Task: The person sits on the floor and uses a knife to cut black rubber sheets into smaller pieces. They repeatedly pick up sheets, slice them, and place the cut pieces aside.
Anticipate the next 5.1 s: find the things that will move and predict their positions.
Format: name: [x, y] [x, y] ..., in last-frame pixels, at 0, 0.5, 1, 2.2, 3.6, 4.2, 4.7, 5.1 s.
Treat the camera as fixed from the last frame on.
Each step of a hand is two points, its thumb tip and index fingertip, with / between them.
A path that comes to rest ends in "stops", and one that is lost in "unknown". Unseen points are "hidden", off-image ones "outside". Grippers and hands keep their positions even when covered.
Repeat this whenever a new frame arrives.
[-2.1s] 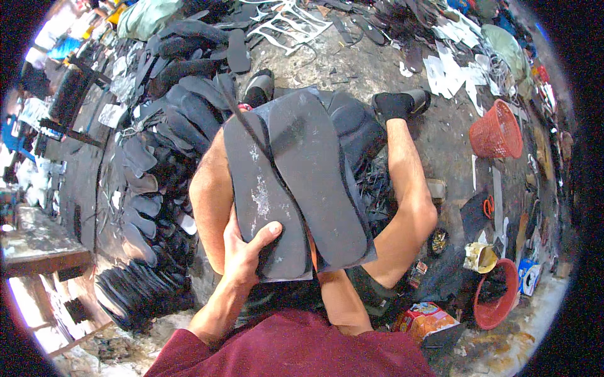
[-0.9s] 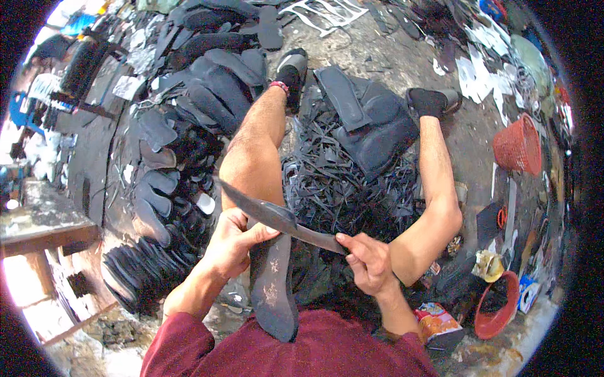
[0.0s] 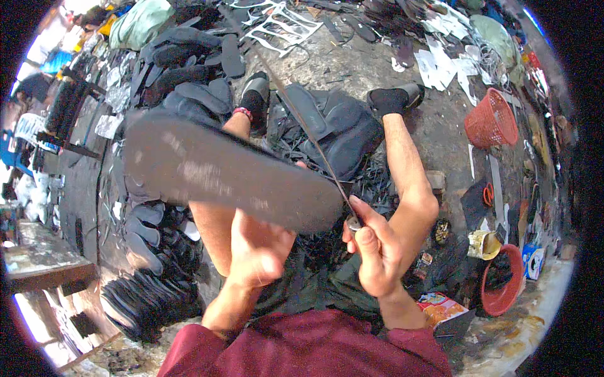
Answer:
long knife: [311, 141] [330, 214] [255, 157] [280, 248] [316, 232] [359, 142] [372, 143] [395, 174]
black rubber sole with white scuffs: [231, 174] [259, 174] [253, 197] [269, 283] [247, 214] [274, 258] [319, 195] [205, 94]
left hand: [290, 245]/[273, 170] [291, 186]/[298, 177] [287, 235]/[286, 211] [254, 242]/[256, 233] [261, 208]/[269, 195] [298, 243]/[299, 239] [312, 254]/[312, 227] [220, 135]/[220, 130]
right hand: [361, 231]/[353, 195] [362, 267]/[363, 248] [306, 212]/[301, 186] [348, 259]/[332, 240] [377, 276]/[373, 255] [369, 212]/[366, 190] [347, 192]/[345, 184] [378, 204]/[374, 199]

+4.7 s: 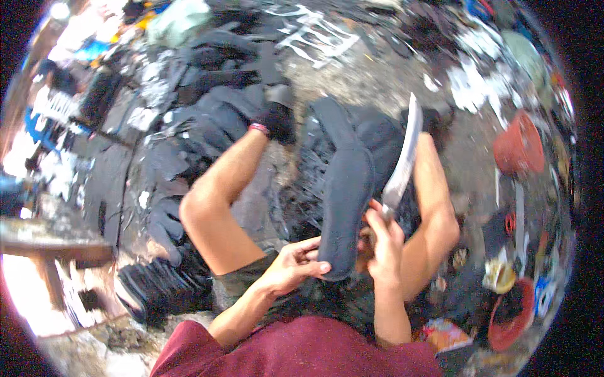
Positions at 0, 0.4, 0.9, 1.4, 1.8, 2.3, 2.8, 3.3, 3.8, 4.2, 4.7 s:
long knife: [401, 165] [420, 198] [436, 209] [452, 159] [344, 255] [305, 237] [264, 228] [321, 171] [362, 242] [311, 213] [300, 189]
black rubber sole with white scuffs: [344, 209] [245, 98] stops
black rubber sole: [332, 120] [332, 120] [338, 122] [392, 199] [279, 275] [278, 277] [274, 270] [279, 255] [302, 195] [291, 208] [295, 210]
left hand: [329, 266]/[333, 240] [255, 141]/[256, 136] [360, 143]/[322, 128] [377, 272]/[381, 242] [277, 222]/[283, 209] [276, 239]/[284, 231] [289, 264]/[292, 241] [254, 234]/[285, 214] [311, 197]/[311, 188] [308, 235]/[296, 215] [307, 248]/[298, 228]
right hand: [371, 211]/[371, 202] [400, 226]/[397, 219] [411, 237]/[410, 230] [390, 206]/[406, 195] [380, 290]/[378, 272] [336, 278]/[335, 259] [348, 241]/[327, 224] [384, 231]/[364, 192] [387, 301]/[387, 285] [356, 259]/[353, 235] [342, 234]/[331, 208]

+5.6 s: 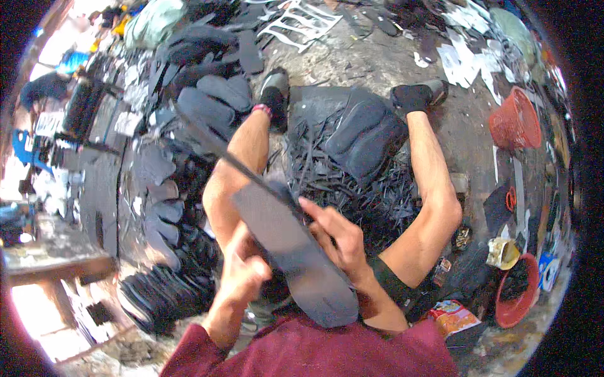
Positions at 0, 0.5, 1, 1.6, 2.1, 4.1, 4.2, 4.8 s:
long knife: [241, 165] [316, 261] [264, 243] [345, 143] [329, 239] [430, 184] [429, 189] [458, 174]
black rubber sole: [294, 254] [270, 273] [282, 278] [303, 165] [289, 197] hidden hidden hidden
black rubber sole sheet with white mark: [365, 134] [365, 134] [365, 134] [365, 134] [365, 134] [362, 134] [360, 127] [367, 217]
left hand: [280, 263]/[272, 209] [265, 242]/[278, 231] [301, 264]/[302, 252] [320, 181]/[314, 167] [301, 228]/[302, 226] [351, 146]/[340, 127] [347, 143]/[337, 125] [332, 200]/[328, 186]
right hand: [308, 223]/[302, 196] [356, 278]/[350, 261] [331, 234]/[319, 212] [382, 240]/[388, 211] [381, 282]/[378, 263] [425, 211]/[426, 211] [424, 216]/[425, 217] [445, 205]/[460, 189]

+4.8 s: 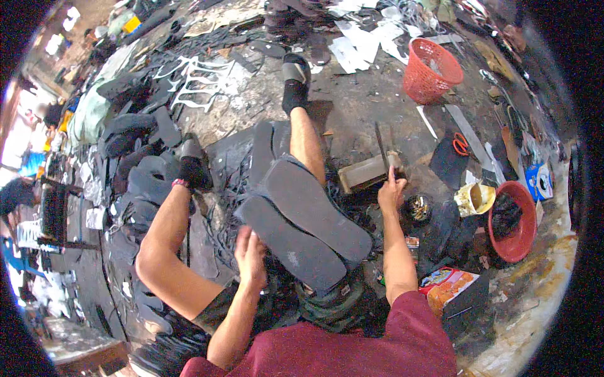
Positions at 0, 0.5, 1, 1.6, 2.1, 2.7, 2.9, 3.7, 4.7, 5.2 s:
long knife: [383, 153] [408, 252] [313, 260] [251, 247] [205, 239] [216, 211] [236, 246] [199, 263] [211, 174] [263, 252]
black rubber sole sheet with white mark: [294, 236] [264, 225] [194, 242] [206, 254] [202, 257] [217, 298] [200, 314] [184, 297] [178, 213] [186, 236]
black rubber sole: [318, 207] [287, 193] [211, 192] [239, 219] [239, 227] hidden hidden hidden hidden hidden
left hand: [252, 235]/[248, 224] [255, 234]/[252, 224] [193, 235]/[194, 230] [219, 258]/[205, 245] [222, 270]/[209, 253] [189, 256]/[202, 246] [174, 258]/[195, 256] [188, 273]/[196, 266] [201, 219]/[206, 209] [206, 236]/[213, 229]
right hand: [384, 186]/[392, 165] [402, 259]/[414, 241] [352, 296]/[344, 284] [298, 279]/[294, 272] [278, 266]/[275, 247] [253, 263]/[245, 244] [281, 272]/[271, 254] [262, 265]/[237, 247] [269, 245]/[269, 207] [314, 291]/[304, 274]

